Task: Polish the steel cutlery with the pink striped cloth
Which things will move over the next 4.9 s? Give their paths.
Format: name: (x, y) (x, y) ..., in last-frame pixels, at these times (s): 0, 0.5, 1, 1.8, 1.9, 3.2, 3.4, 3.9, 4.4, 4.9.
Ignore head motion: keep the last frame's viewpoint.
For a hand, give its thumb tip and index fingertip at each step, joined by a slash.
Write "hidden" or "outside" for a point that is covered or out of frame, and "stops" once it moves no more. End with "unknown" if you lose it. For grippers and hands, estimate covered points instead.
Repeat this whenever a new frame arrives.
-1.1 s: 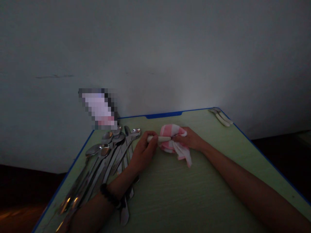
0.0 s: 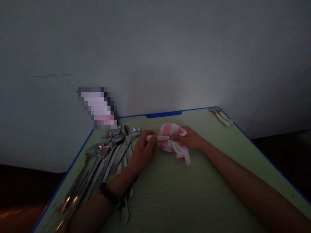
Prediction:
pink and white striped cloth: (175, 139) (173, 140) (175, 133) (176, 135) (175, 135) (175, 143) (174, 143) (175, 146) (173, 140) (173, 139)
white-handled steel fork: (164, 138) (163, 138) (159, 135) (165, 141) (165, 141) (162, 145) (161, 150) (160, 155) (157, 159) (161, 152)
left hand: (156, 137)/(157, 138) (155, 135)/(155, 137) (151, 135)/(150, 136) (165, 146)/(166, 139) (163, 145)/(166, 139) (164, 144)/(164, 136) (163, 146)/(164, 131) (164, 145)/(166, 132) (161, 141)/(159, 136) (155, 135)/(148, 134)
right hand: (173, 139)/(175, 140) (174, 138)/(176, 141) (175, 130)/(177, 135) (175, 128)/(178, 135) (176, 128)/(178, 135) (171, 140)/(169, 138) (171, 142)/(169, 139) (169, 142)/(172, 145) (172, 134)/(173, 136) (175, 134)/(174, 136)

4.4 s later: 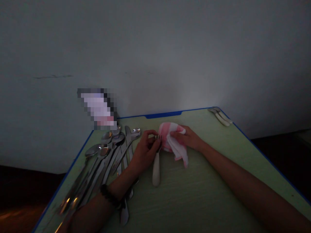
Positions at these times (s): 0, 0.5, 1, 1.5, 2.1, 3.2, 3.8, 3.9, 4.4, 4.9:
pink and white striped cloth: (173, 140) (172, 139) (171, 141) (171, 146) (172, 147) (173, 148) (172, 150) (172, 150) (173, 149) (175, 152)
white-handled steel fork: (157, 159) (161, 153) (165, 144) (162, 144) (166, 144) stops
left hand: (160, 141)/(159, 136) (155, 136)/(148, 135) (158, 140)/(152, 135) (159, 140)/(152, 140) (160, 139)/(159, 146) (157, 137)/(161, 147) (158, 140)/(160, 150) (158, 140)/(160, 150) (159, 140)/(158, 149) (164, 143)/(161, 152)
right hand: (172, 134)/(173, 137) (175, 135)/(174, 137) (173, 144)/(168, 133) (169, 148)/(169, 145) (170, 147)/(171, 145) (170, 147)/(172, 147) (168, 148)/(173, 149) (169, 148)/(173, 149) (169, 147)/(171, 147) (169, 149)/(171, 150)

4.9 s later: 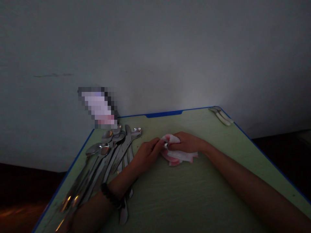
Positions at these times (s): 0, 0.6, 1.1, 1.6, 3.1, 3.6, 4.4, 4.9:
pink and white striped cloth: (175, 151) (175, 150) (175, 150) (176, 147) (178, 152) (197, 142) (195, 157) (194, 159)
white-handled steel fork: (167, 145) (168, 146) (166, 145) (167, 146) (167, 146) (171, 134) (165, 144) (161, 144)
left hand: (164, 142)/(161, 152) (164, 142)/(162, 151) (163, 142)/(162, 152) (164, 143)/(164, 151) (167, 146)/(166, 154) (163, 135)/(158, 151) (151, 149)/(146, 154) (153, 150)/(150, 158)
right hand: (170, 148)/(172, 149) (173, 147)/(173, 148) (170, 147)/(172, 148) (174, 134)/(170, 140) (169, 149)/(172, 150) (185, 144)/(187, 144) (179, 152)/(178, 153) (172, 153)/(175, 156)

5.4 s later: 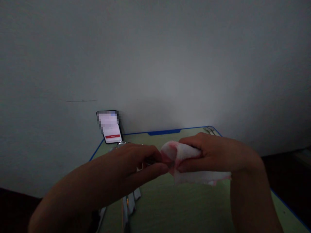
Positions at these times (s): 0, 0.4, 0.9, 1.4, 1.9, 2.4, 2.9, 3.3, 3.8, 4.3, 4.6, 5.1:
pink and white striped cloth: (190, 163) (193, 160) (188, 159) (191, 160) (193, 162) (191, 160) (189, 161) (190, 161) (192, 160) (188, 156) (190, 154) (192, 156)
white-handled steel fork: (170, 166) (174, 156) (167, 159) (172, 155) (176, 157) (173, 152) (170, 151) (170, 152) (174, 152) (171, 144) stops
left hand: (164, 170)/(164, 166) (156, 173)/(162, 156) (165, 169)/(168, 157) (159, 167)/(159, 167) (171, 164)/(164, 180) (166, 154)/(161, 171) (166, 149)/(158, 168) (167, 151)/(159, 169) (168, 154)/(161, 169) (165, 143)/(159, 148) (164, 149)/(165, 140) (166, 150)/(165, 143)
right hand: (182, 173)/(177, 163) (184, 159)/(181, 157) (177, 164)/(175, 157) (185, 159)/(183, 162) (184, 162)/(181, 162) (182, 157)/(180, 159) (178, 160)/(175, 157) (179, 159)/(178, 158) (181, 160)/(178, 158) (177, 150)/(179, 154) (180, 146)/(182, 151) (181, 147)/(180, 153)

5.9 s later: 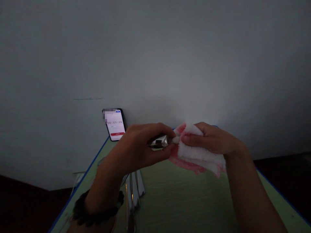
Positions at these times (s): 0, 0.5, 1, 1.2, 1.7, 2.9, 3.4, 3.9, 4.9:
pink and white striped cloth: (194, 150) (194, 150) (195, 150) (194, 151) (193, 153) (187, 150) (188, 154) stops
left hand: (171, 148)/(172, 139) (171, 145)/(167, 138) (173, 146)/(166, 142) (173, 146)/(167, 143) (173, 133)/(168, 145) (171, 146)/(171, 142) (173, 143)/(171, 148) (174, 144)/(177, 148) (160, 140)/(160, 137)
right hand: (183, 141)/(177, 144) (182, 141)/(179, 144) (182, 142)/(181, 147) (181, 144)/(180, 149) (183, 147)/(182, 150) (177, 147)/(174, 147) (178, 147)/(177, 149) (178, 152)/(177, 150) (179, 152)/(180, 153)

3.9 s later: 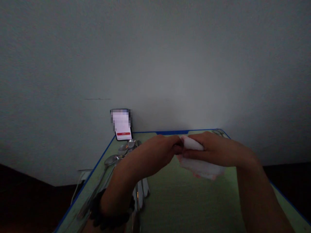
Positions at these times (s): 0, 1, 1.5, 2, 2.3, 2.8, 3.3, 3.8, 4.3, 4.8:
pink and white striped cloth: (197, 160) (195, 160) (197, 160) (194, 158) (194, 154) stops
white-handled steel fork: (180, 148) (179, 144) (184, 144) (183, 149) (181, 141) (181, 140) (181, 139) (181, 139) (181, 140) (181, 142)
left hand: (181, 146)/(183, 151) (168, 143)/(167, 139) (167, 151)/(171, 137) (179, 160)/(183, 148) (178, 150)/(177, 137) (176, 148)/(174, 143) (176, 147)/(174, 140) (175, 146)/(171, 141) (176, 147)/(175, 142) (171, 146)/(176, 145)
right hand: (185, 155)/(184, 153) (187, 155)/(186, 156) (190, 154)/(190, 155) (187, 156)/(182, 154) (184, 150)/(180, 149) (184, 150)/(178, 148) (184, 149)/(179, 148) stops

